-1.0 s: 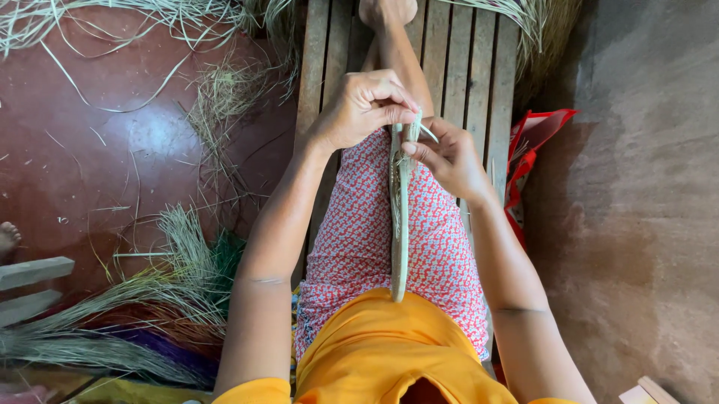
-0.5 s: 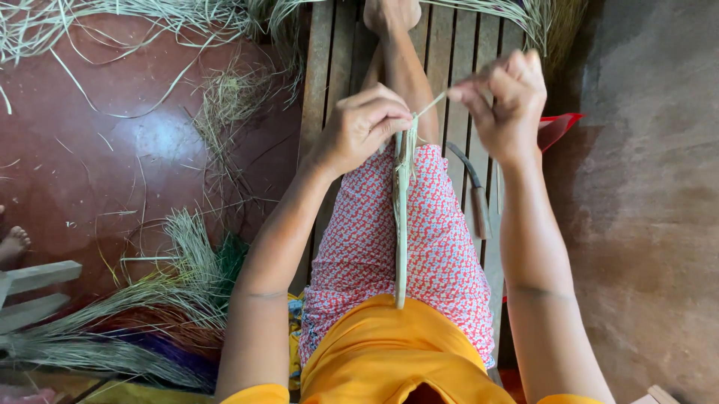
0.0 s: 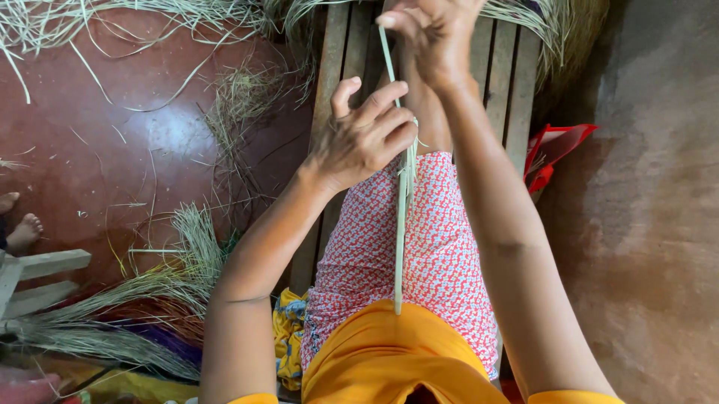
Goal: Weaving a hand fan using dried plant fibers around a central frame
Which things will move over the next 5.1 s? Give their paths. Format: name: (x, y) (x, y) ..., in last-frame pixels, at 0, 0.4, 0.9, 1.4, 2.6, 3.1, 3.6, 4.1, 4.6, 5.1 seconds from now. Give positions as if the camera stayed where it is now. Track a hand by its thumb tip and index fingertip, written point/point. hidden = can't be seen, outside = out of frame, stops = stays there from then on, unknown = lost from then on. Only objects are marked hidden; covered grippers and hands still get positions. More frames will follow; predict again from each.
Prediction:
woven straw hand fan: (402, 215) (390, 214) (388, 211) stops
long pale fiber strip: (386, 54) (417, 81) (457, 117) (462, 117) (450, 41) (391, 102) (356, 26) (401, 87) (356, 69) (376, 116)
left hand: (409, 124)/(408, 130) (383, 117)/(382, 118) (384, 111)/(380, 114) (373, 109)/(376, 119) (355, 106)/(355, 111) (356, 107)/(358, 110) (353, 108)/(356, 118) (362, 111)/(363, 114) (349, 105)/(349, 111) (353, 103)/(354, 104)
right hand: (378, 13)/(388, 21) (409, 99)/(404, 98) (400, 83)/(405, 89) (352, 71)/(358, 73) (372, 33)/(386, 59) (364, 82)/(373, 88) (361, 77)/(373, 80) (355, 65)/(371, 59) (346, 42)/outside (360, 88)/(360, 90)

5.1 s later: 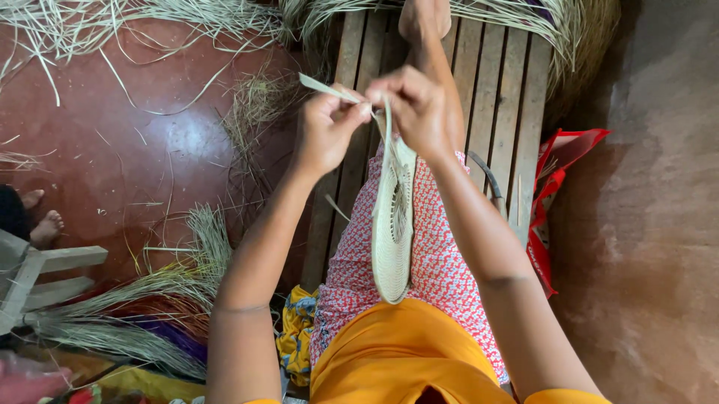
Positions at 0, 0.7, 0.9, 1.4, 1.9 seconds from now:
long pale fiber strip: (388, 118) (342, 148) (391, 119) (382, 28) (399, 91)
right hand: (373, 91)/(373, 93) (362, 140)/(355, 121) (371, 89)/(374, 98) (359, 68)/(375, 76) (363, 67)/(365, 68)

